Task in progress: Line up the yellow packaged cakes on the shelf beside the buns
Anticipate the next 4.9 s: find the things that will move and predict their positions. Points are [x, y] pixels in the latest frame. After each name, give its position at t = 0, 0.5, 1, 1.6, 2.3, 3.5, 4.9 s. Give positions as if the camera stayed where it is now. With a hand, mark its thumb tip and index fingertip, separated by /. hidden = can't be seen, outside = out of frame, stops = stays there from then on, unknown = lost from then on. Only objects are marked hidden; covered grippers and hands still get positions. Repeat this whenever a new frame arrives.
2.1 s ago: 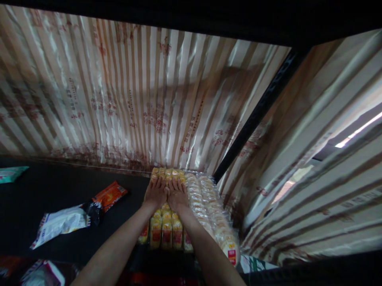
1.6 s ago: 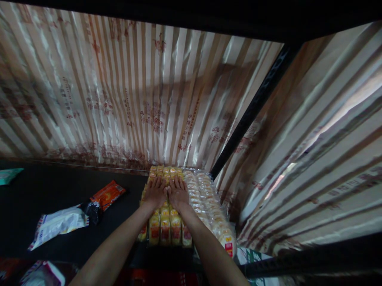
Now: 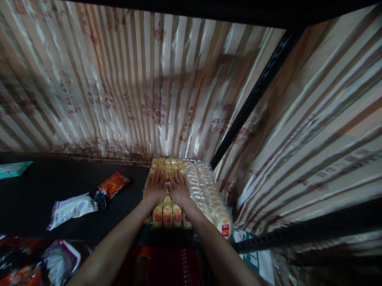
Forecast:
left hand: [167, 183]/[164, 175] [167, 184]/[166, 176] [167, 185]/[166, 177] [165, 183]/[163, 175] [163, 184]/[162, 175] [164, 179]/[162, 171] [153, 164]/[159, 172]

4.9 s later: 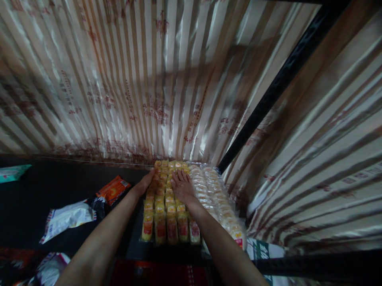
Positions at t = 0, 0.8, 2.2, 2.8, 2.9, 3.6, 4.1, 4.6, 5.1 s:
left hand: [154, 168]/[161, 176] [154, 165]/[161, 165] [147, 176]/[152, 173] [148, 174]/[152, 170] [151, 173]/[156, 170] [154, 164]/[161, 165] [154, 165]/[164, 169] unknown

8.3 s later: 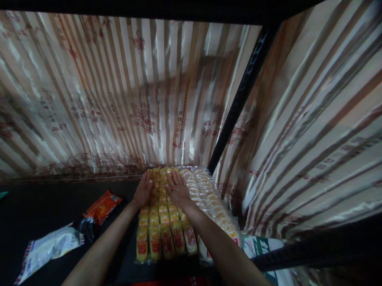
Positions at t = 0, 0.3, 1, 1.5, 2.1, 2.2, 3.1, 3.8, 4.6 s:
left hand: [152, 181]/[151, 174] [168, 178]/[168, 171] [169, 176]/[169, 172] [170, 177]/[169, 172] [173, 184]/[173, 179] [173, 186]/[174, 179] [174, 197]/[176, 189] [176, 201]/[177, 193] [181, 220]/[180, 207]
right hand: [167, 185]/[168, 176] [167, 179]/[169, 172] [170, 177]/[171, 169] [170, 178]/[171, 170] [174, 184]/[173, 176] [175, 184]/[175, 176] [173, 196]/[173, 187] [178, 202]/[175, 193] [187, 218]/[179, 207]

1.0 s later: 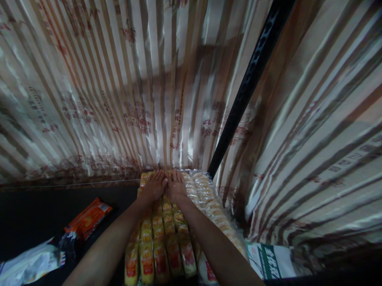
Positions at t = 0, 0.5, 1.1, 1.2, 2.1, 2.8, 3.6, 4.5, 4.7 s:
left hand: [166, 181]/[165, 175] [166, 182]/[166, 176] [169, 190]/[169, 183] [169, 192]/[171, 185] [170, 205]/[172, 196] [172, 211]/[173, 200] [177, 235]/[177, 218] outside/[171, 285] outside
right hand: [166, 182]/[167, 173] [166, 183]/[168, 174] [170, 190]/[170, 181] [171, 190]/[172, 180] [169, 205]/[169, 193] [174, 211]/[172, 200] [184, 231]/[175, 218] outside/[181, 267] outside/[182, 272]

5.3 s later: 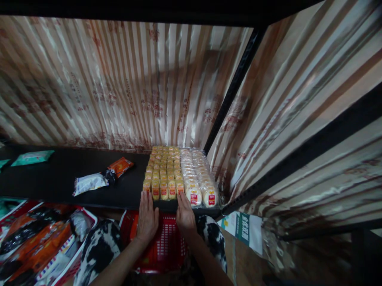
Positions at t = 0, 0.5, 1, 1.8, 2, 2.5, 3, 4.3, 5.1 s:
left hand: [156, 209]/[152, 194] [153, 206]/[149, 192] [152, 206]/[151, 192] [166, 211]/[170, 200] [168, 210]/[169, 200] [166, 209]/[169, 199] [165, 209]/[169, 197] [188, 216]/[197, 203] [195, 207]/[203, 195]
right hand: [180, 208]/[177, 195] [176, 209]/[171, 196] [166, 208]/[161, 195] [163, 186]/[162, 175] [160, 181]/[161, 172] [157, 178]/[158, 170] [166, 178]/[167, 169] [200, 194]/[203, 184] [201, 169]/[203, 163]

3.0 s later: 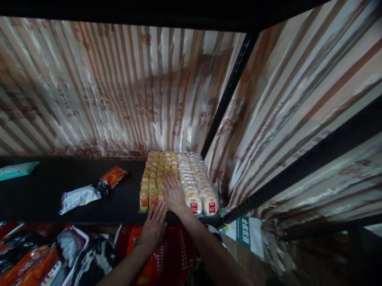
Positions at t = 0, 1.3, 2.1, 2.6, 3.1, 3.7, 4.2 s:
left hand: [163, 221]/[168, 208] [188, 227]/[198, 212] [196, 216]/[203, 203] [197, 216]/[203, 203] [213, 221]/[218, 211] [211, 216]/[216, 209] [211, 216]/[216, 209]
right hand: [164, 186]/[164, 177] [200, 202]/[202, 190] [199, 174]/[201, 168] [201, 172]/[202, 168] [204, 163]/[202, 165] [203, 161]/[202, 162] [201, 159]/[200, 159]

